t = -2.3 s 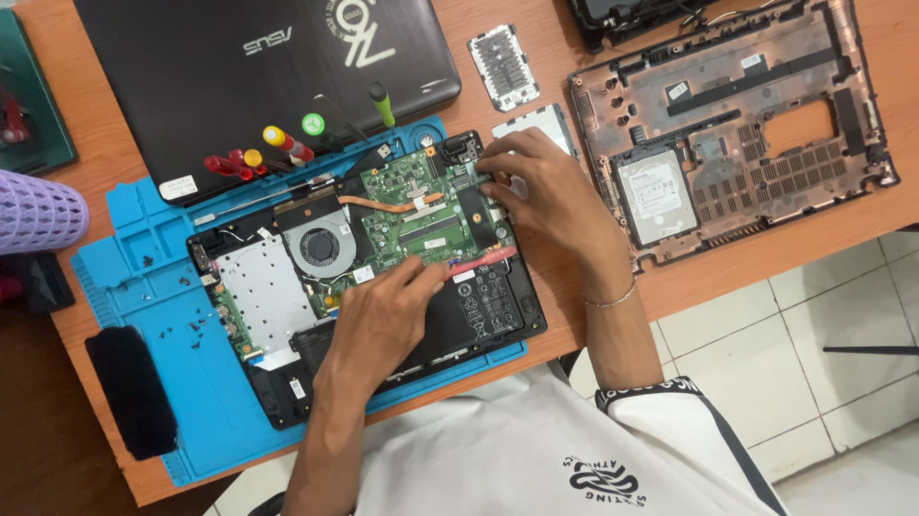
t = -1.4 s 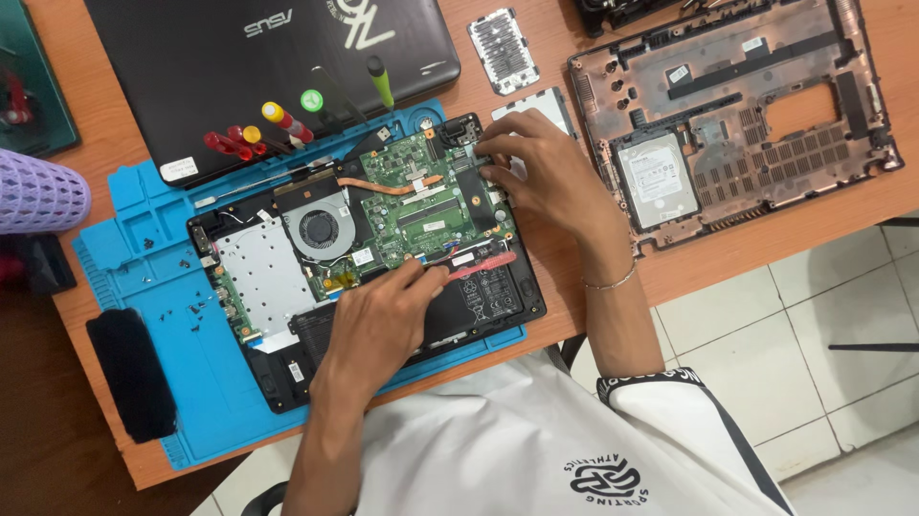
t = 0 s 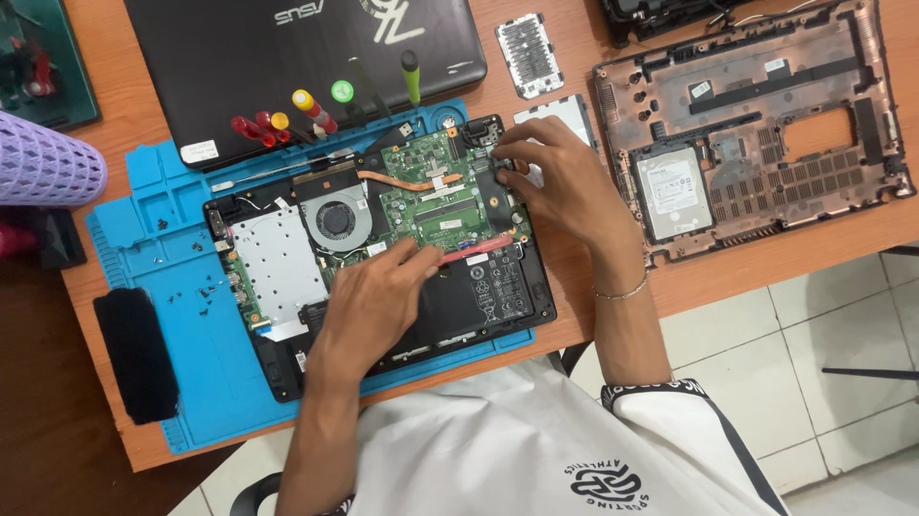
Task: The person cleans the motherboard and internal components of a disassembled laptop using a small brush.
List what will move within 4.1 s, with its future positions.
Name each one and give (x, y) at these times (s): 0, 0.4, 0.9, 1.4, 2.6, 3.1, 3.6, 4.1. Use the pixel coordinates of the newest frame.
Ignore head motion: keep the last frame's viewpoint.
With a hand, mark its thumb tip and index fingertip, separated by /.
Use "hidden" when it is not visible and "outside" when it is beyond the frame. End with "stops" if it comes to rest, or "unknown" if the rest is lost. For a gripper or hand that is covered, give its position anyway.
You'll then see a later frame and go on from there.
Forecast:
pink toothbrush: (468, 252) (464, 252) (427, 256) (412, 262) (378, 262) (386, 250) (383, 241) (379, 232)
left hand: (432, 267)/(436, 257) (414, 273)/(429, 254) (390, 275)/(395, 264) (370, 283)/(378, 273) (343, 286)/(345, 281) (347, 279)/(351, 270) (349, 267)/(353, 256) (347, 257)/(350, 246)
right hand: (500, 178)/(497, 152) (501, 181)/(488, 157) (491, 188)/(483, 163) (481, 196)/(471, 168) (463, 215)/(455, 194) (455, 228)/(444, 192) (453, 235)/(441, 198) (452, 235)/(441, 200)

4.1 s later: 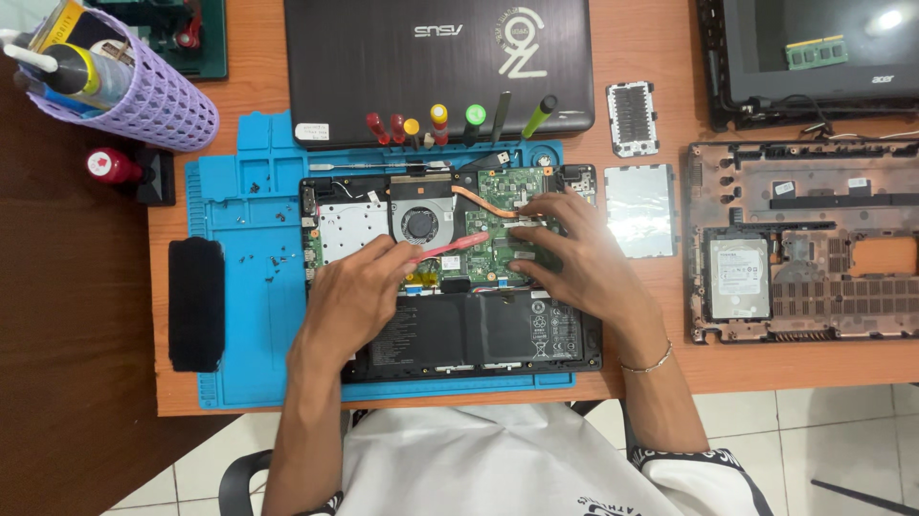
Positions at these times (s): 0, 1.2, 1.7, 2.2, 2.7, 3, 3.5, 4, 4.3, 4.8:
pink toothbrush: (448, 248) (447, 240) (445, 233) (462, 232) (458, 227) (462, 230) (482, 228) (495, 225) (491, 220) (472, 224)
left hand: (413, 263)/(417, 254) (411, 256)/(416, 245) (408, 254)/(412, 242) (425, 244)/(430, 233) (420, 240)/(425, 235) (424, 243)/(427, 237) (449, 238)/(449, 233) (452, 236)/(454, 233) (447, 233)/(449, 232) (433, 235)/(436, 229)
right hand: (513, 268)/(514, 234) (514, 267)/(514, 236) (516, 268)/(513, 236) (515, 267)/(516, 235) (522, 263)/(524, 233) (531, 257)/(534, 235) (548, 250)/(544, 233) (557, 247)/(556, 232) (558, 245)/(556, 232) (550, 243)/(546, 217)

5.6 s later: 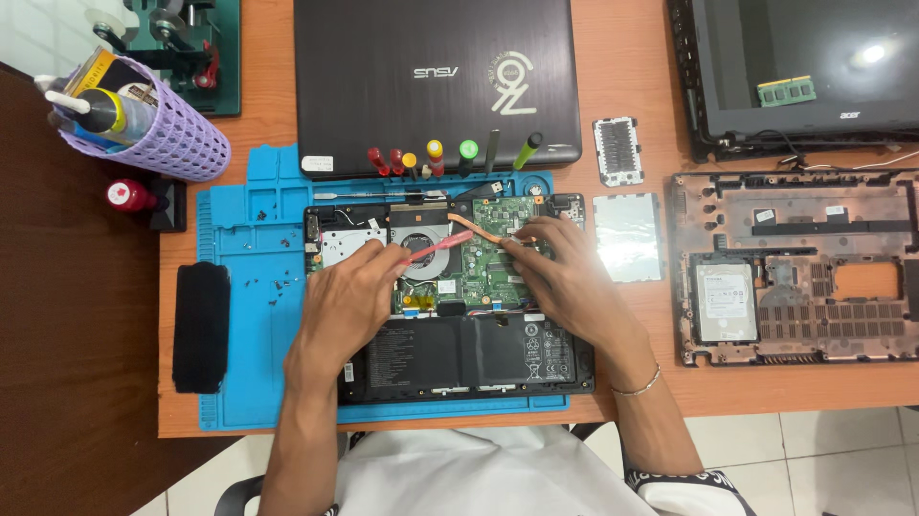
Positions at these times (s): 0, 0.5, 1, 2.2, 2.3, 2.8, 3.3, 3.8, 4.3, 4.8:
pink toothbrush: (435, 248) (435, 255) (433, 252) (433, 278) (432, 281) (431, 277) (430, 278) (431, 285) (426, 290) (423, 291)
left hand: (402, 264)/(404, 258) (403, 272)/(405, 261) (404, 272)/(405, 261) (400, 295)/(397, 294) (397, 298)/(396, 299) (385, 292)/(398, 283) (378, 298)/(398, 284) (379, 306)/(399, 290) (388, 311)/(394, 297) (386, 311)/(392, 296)
right hand: (518, 271)/(503, 240) (516, 271)/(494, 236) (505, 274)/(493, 240) (504, 275)/(493, 239) (505, 275)/(493, 239) (505, 274)/(494, 238) (504, 273)/(493, 237) (504, 273)/(493, 236) (503, 275)/(491, 240) (487, 293)/(478, 251)

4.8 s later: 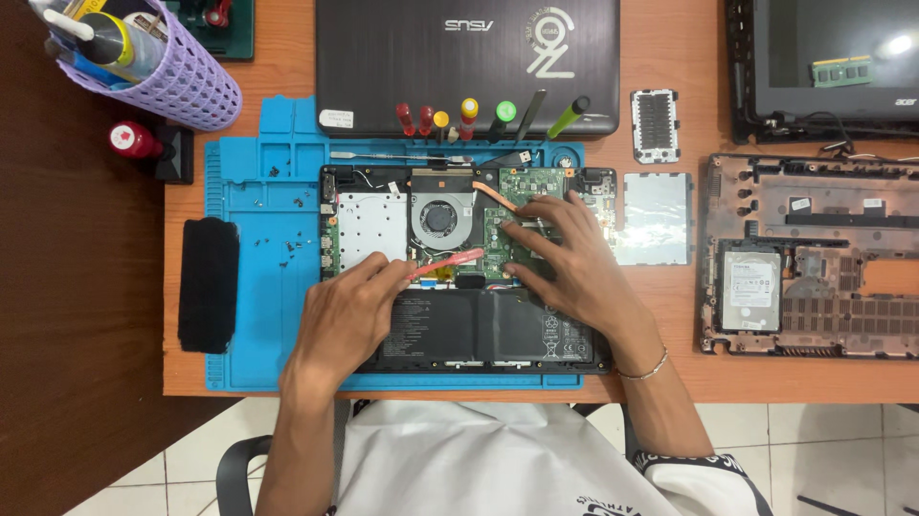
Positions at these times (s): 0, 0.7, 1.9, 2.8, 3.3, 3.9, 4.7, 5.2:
pink toothbrush: (442, 264) (440, 277) (438, 281) (444, 283) (434, 286) (444, 282) (472, 281) (475, 277)
left hand: (403, 282)/(410, 267) (397, 289)/(405, 285) (397, 295)/(403, 287) (401, 296)/(411, 287) (395, 294)/(403, 288) (405, 292)/(413, 287) (428, 286)/(437, 279) (425, 278)/(437, 275)
right hand: (508, 272)/(503, 227) (509, 272)/(502, 225) (509, 270)/(504, 226) (510, 269)/(506, 227) (510, 269)/(506, 227) (513, 268)/(509, 225) (525, 262)/(523, 218) (531, 256)/(528, 215)

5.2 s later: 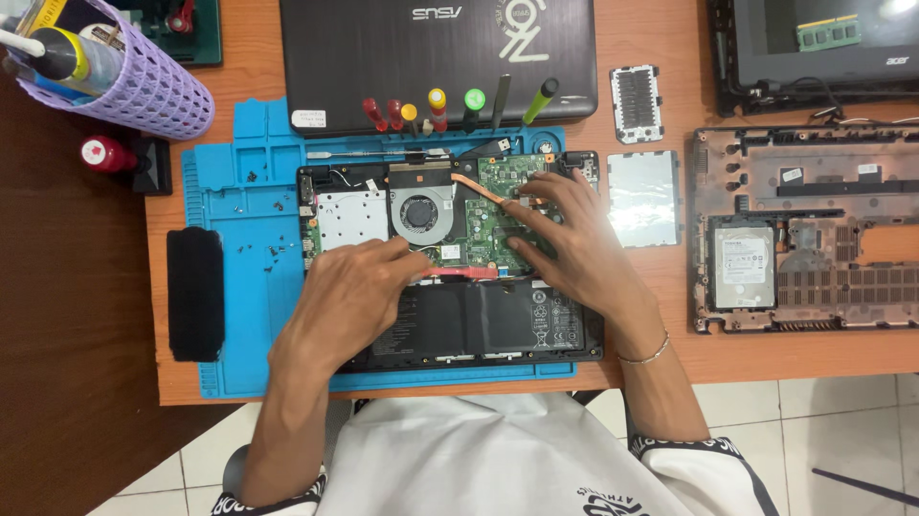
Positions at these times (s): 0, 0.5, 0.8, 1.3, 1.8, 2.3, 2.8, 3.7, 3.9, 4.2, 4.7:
pink toothbrush: (455, 271) (456, 267) (461, 270) (475, 267) (479, 270) (492, 265) (494, 264) (520, 267) (513, 272) (521, 267) (523, 271)
left hand: (404, 275)/(416, 272) (414, 276)/(413, 273) (420, 283)/(423, 277) (438, 281)/(436, 275) (435, 277)/(439, 269) (450, 273)/(454, 265) (452, 271)/(457, 261) (477, 275)/(482, 265) (468, 276)/(478, 267) (475, 275)/(487, 264) (479, 280)/(490, 268)
right hand: (511, 244)/(505, 204) (514, 245)/(507, 206) (521, 242)/(511, 206) (531, 240)/(521, 205) (541, 237)/(539, 204) (546, 238)/(545, 202) (553, 237)/(548, 203) (564, 236)/(561, 207) stops

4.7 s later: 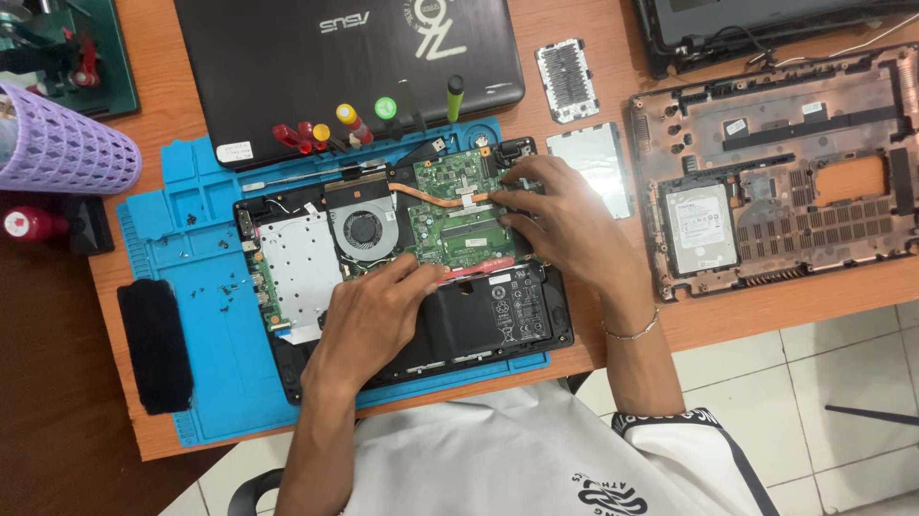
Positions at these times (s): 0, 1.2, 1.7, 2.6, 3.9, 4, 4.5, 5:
pink toothbrush: (472, 269) (460, 266) (433, 279) (429, 280) (383, 277) (382, 286) (370, 269) (354, 271)
left hand: (429, 287)/(438, 273) (421, 284)/(426, 271) (390, 293)/(397, 287) (391, 299)/(391, 292) (348, 303)/(351, 295) (345, 309)/(348, 303) (337, 291)/(335, 291) (315, 301)/(319, 290)
right hand: (507, 224)/(497, 198) (507, 225)/(495, 198) (502, 226)/(494, 197) (496, 228)/(485, 197) (472, 240)/(455, 205) (465, 246)/(449, 209) (443, 272)/(425, 241) (438, 274)/(420, 244)

